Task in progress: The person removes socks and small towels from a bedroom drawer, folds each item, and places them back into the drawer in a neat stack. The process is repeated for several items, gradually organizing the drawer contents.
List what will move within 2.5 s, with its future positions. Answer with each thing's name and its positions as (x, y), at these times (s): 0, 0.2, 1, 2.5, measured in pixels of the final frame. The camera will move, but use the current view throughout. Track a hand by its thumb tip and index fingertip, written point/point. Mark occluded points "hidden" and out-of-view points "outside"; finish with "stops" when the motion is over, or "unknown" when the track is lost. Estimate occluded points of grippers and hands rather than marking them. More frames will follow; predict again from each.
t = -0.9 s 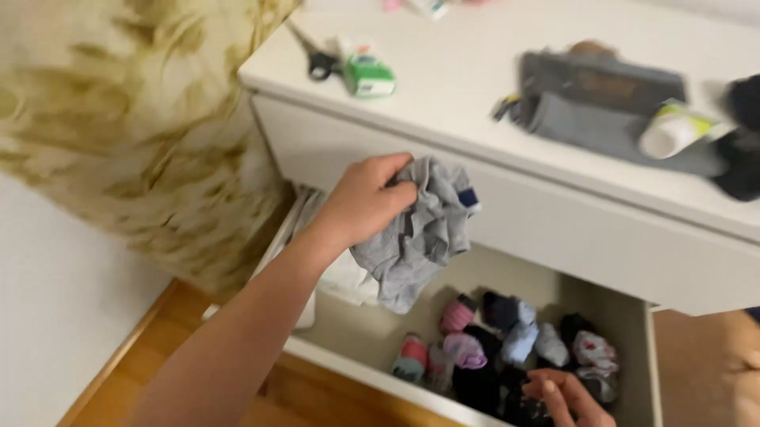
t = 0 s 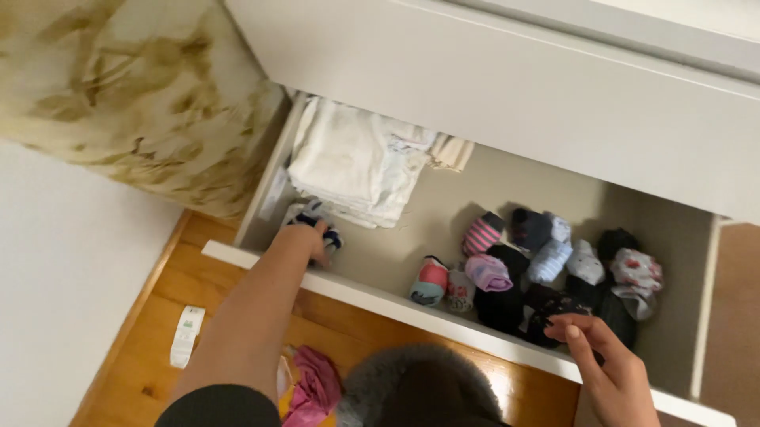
left hand: (330, 266)/(326, 221) (385, 267)/(370, 254) outside outside
right hand: (573, 331)/(554, 323) (621, 342)/(602, 334) outside outside

